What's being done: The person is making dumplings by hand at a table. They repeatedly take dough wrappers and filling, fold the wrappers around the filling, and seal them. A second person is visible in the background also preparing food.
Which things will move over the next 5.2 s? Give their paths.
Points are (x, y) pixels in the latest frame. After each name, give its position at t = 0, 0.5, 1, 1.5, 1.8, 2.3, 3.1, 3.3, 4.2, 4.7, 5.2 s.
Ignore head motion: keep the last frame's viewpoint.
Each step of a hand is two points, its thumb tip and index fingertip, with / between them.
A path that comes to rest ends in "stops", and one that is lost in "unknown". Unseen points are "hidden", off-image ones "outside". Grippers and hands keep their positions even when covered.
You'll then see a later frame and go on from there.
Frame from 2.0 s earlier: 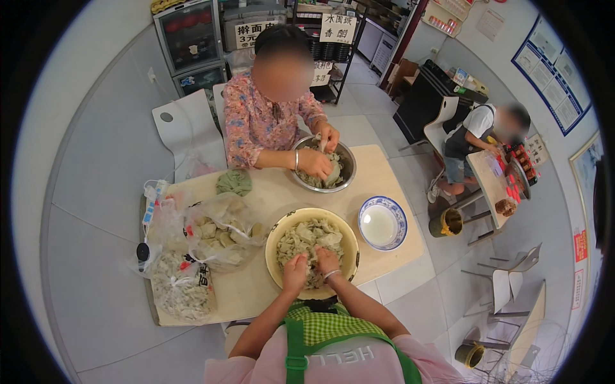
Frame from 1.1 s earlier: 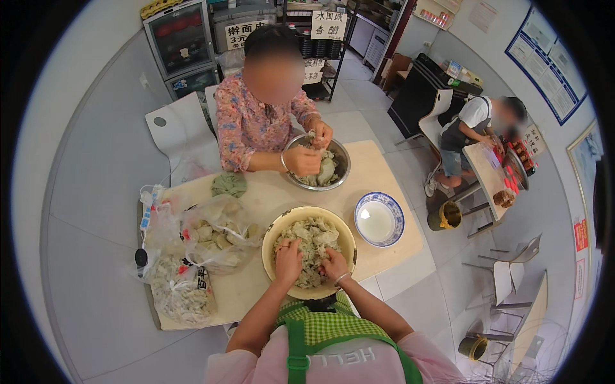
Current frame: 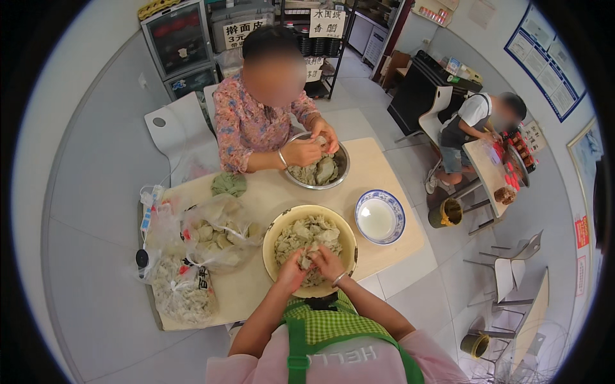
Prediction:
left hand: (298, 252)/(305, 249) (303, 256)/(305, 257) (299, 254)/(308, 262) (304, 257)/(301, 256) (305, 262)/(300, 257) (296, 257)/(290, 259) (296, 260)/(293, 251) (301, 274)/(304, 262) (311, 274)/(314, 268) (305, 264)/(306, 252) (307, 250)/(304, 241)
right hand: (312, 256)/(314, 246) (310, 256)/(315, 258) (305, 261)/(312, 252) (310, 258)/(310, 253) (321, 257)/(321, 255) (306, 264)/(307, 251) (317, 258)/(313, 252) (319, 265)/(314, 252) (331, 240)/(326, 228) (321, 240)/(323, 227) (311, 255)/(314, 245)

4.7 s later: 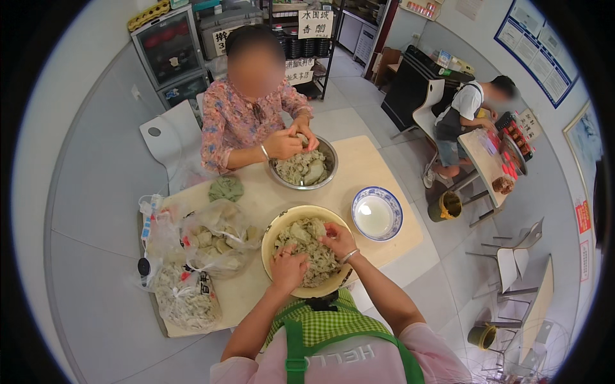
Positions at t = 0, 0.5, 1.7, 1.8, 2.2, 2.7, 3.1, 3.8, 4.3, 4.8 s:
left hand: (306, 264)/(306, 252) (307, 250)/(304, 241) (309, 256)/(306, 255) (306, 254)/(303, 255) (293, 252)/(299, 264) (309, 257)/(307, 255) (309, 256)/(311, 260) (315, 257)/(309, 252) (306, 258)/(305, 255) (299, 254)/(303, 252)
right hand: (321, 239)/(322, 227) (312, 255)/(314, 245) (311, 263)/(310, 253) (310, 262)/(310, 257) (316, 250)/(315, 252) (311, 261)/(311, 245) (321, 252)/(324, 247) (311, 252)/(314, 252) (312, 256)/(313, 256) (314, 257)/(315, 252)

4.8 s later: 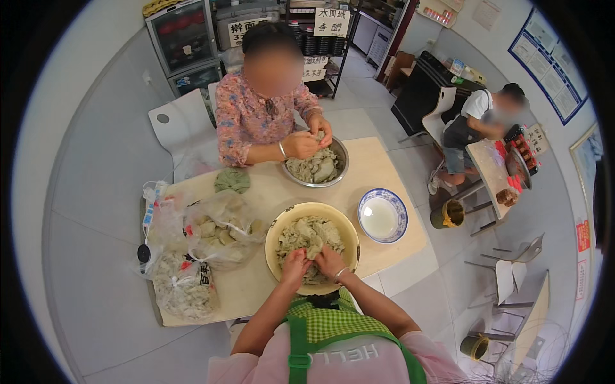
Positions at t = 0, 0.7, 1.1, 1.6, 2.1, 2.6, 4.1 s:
right hand: (317, 255)/(319, 250) (315, 258)/(318, 251) (316, 257)/(316, 251) (329, 252)/(324, 247) (318, 251)/(320, 248) (317, 253)/(317, 250) (326, 239)/(319, 240)

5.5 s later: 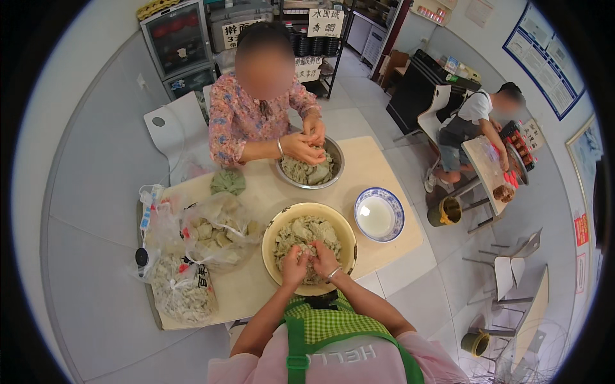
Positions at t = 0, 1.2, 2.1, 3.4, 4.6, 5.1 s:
left hand: (307, 250)/(303, 251) (306, 248)/(302, 256) (296, 244)/(298, 246) (295, 246)/(302, 251) (304, 252)/(305, 256) (307, 253)/(309, 261)
right hand: (311, 254)/(311, 244) (305, 253)/(307, 247) (303, 255)/(301, 245) (302, 255)/(302, 246) (307, 255)/(309, 247) (320, 242)/(321, 236)

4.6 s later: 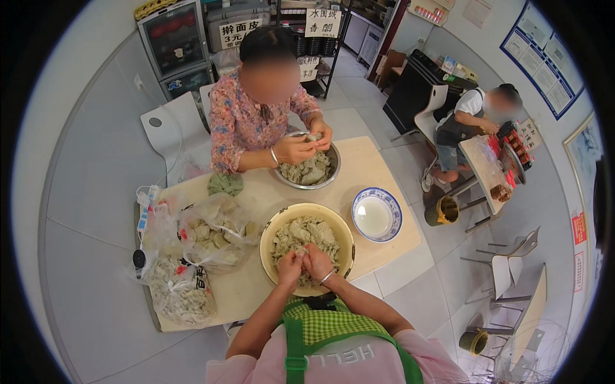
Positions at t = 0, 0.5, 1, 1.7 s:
right hand: (305, 255)/(307, 247) (318, 243)/(319, 237) (314, 255)/(308, 248) (310, 254)/(307, 251)

